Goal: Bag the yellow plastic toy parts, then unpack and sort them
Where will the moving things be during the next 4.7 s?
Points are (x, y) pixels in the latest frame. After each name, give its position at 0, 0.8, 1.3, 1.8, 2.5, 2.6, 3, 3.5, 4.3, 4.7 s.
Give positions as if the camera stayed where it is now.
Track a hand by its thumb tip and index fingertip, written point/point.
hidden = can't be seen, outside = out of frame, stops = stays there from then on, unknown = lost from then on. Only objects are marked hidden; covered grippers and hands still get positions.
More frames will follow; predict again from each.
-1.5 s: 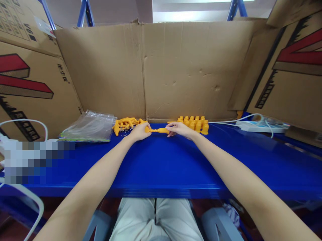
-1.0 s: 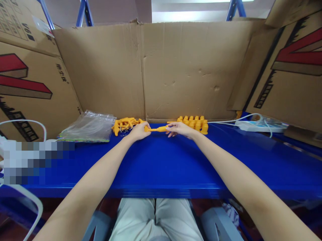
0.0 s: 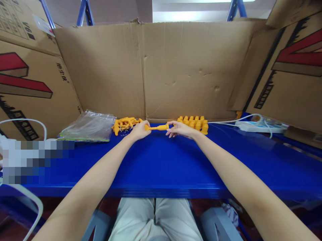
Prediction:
yellow T-handle corkscrew: (147, 128) (148, 128) (148, 128) (148, 127) (148, 127) (148, 127) (148, 127) (148, 127) (149, 127) (166, 116)
yellow plastic corkscrew sleeve: (162, 128) (162, 128) (163, 128) (162, 128) (162, 128) (162, 128) (162, 128) (162, 128) (163, 125) (172, 118)
right hand: (166, 130)/(165, 126) (166, 129)/(166, 128) (166, 123)/(167, 130) (166, 127)/(164, 128) (166, 129)/(164, 126) (167, 129)/(164, 126) (167, 127)/(164, 128) (166, 124)/(166, 131) (166, 123)/(165, 123) (170, 121)/(168, 116)

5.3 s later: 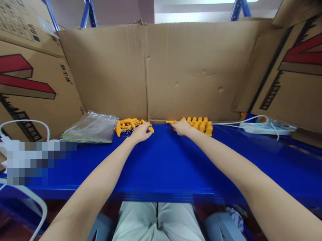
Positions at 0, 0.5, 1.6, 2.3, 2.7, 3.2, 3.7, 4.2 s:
yellow T-handle corkscrew: hidden hidden hidden hidden hidden (148, 117) (138, 112) (134, 118)
yellow plastic corkscrew sleeve: hidden hidden (182, 123) (171, 128) (172, 132) (170, 132) stops
left hand: (151, 132)/(153, 128) (151, 132)/(153, 129) (151, 131)/(153, 128) (150, 134)/(150, 130) (147, 133)/(148, 133) (147, 129)/(149, 123) (140, 118)/(137, 116) (136, 110)/(144, 114)
right hand: (177, 130)/(171, 127) (178, 125)/(174, 123) (186, 126)/(185, 125) (174, 128)/(174, 125) (169, 136)/(172, 135) (168, 136)/(171, 135) (168, 135)/(171, 134) (169, 135)/(168, 131)

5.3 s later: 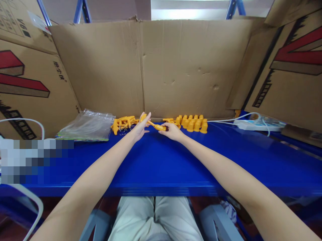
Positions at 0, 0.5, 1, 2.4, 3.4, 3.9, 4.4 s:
yellow T-handle corkscrew: (144, 118) (146, 124) (147, 128) stops
left hand: (149, 113)/(145, 112) (154, 127)/(147, 117) (148, 131)/(149, 128) (149, 130)/(150, 128) (153, 131)/(150, 128) stops
right hand: (159, 132)/(159, 128) (163, 131)/(162, 127) (164, 131)/(162, 124) (166, 119)/(167, 130) (165, 121)/(168, 130) (166, 120)/(167, 130) (168, 123)/(164, 124)

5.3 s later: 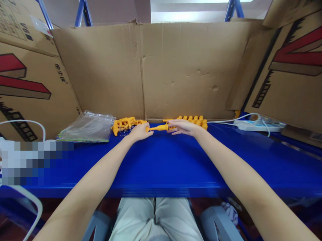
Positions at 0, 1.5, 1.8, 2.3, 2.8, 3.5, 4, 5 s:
yellow T-handle corkscrew: (147, 129) (148, 130) (148, 128) (162, 117) (165, 120) stops
yellow plastic corkscrew sleeve: (162, 128) (162, 128) (162, 125) (165, 126) (168, 126) stops
yellow plastic corkscrew sleeve: hidden hidden hidden hidden hidden (179, 118) (179, 115) (178, 128)
left hand: (153, 132)/(149, 130) (153, 133)/(150, 131) (153, 132)/(150, 124) (146, 129)/(146, 126) (146, 130)/(147, 128) (146, 131)/(146, 131) (146, 131)/(147, 132) (138, 128)/(141, 120)
right hand: (168, 122)/(164, 122) (165, 124)/(163, 125) (165, 124)/(165, 122) (167, 125)/(162, 125) (169, 130)/(164, 127) (179, 117)/(177, 115) (180, 113)/(178, 110) (179, 128)/(175, 124)

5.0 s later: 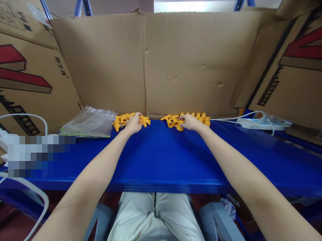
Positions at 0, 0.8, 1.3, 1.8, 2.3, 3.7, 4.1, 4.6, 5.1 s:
yellow T-handle corkscrew: (139, 117) (143, 115) (142, 115) (143, 115) (143, 115) (148, 125) stops
yellow plastic corkscrew sleeve: (180, 125) (167, 129) (164, 128) (165, 127) (166, 127) (165, 125) stops
left hand: (140, 124)/(142, 116) (145, 116)/(142, 111) (145, 115)/(142, 111) (145, 116)/(141, 110) (147, 116)/(143, 111) (151, 129)/(152, 125) (151, 128)/(152, 124) (154, 127)/(151, 122) (154, 128)/(151, 123)
right hand: (181, 125)/(177, 121) (165, 132)/(165, 126) (163, 132)/(161, 126) (164, 131)/(163, 127) (163, 131)/(163, 128) (168, 129)/(166, 123) (167, 120)/(168, 127) (168, 124)/(168, 122) (167, 122)/(169, 127)

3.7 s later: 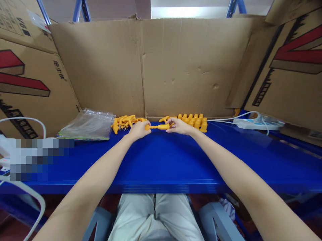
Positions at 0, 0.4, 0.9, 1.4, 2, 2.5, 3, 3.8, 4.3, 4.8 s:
yellow T-handle corkscrew: (147, 127) (147, 126) (147, 126) (148, 126) (148, 127) (148, 127) (148, 127) (160, 118) stops
right hand: (166, 131)/(164, 125) (165, 122)/(167, 128) (166, 126)/(166, 124) (165, 124)/(167, 128) (166, 124)/(167, 130) (167, 128)/(165, 125) (166, 125)/(165, 124) (164, 125)/(159, 124) (164, 120)/(162, 117) (182, 124)/(181, 122)

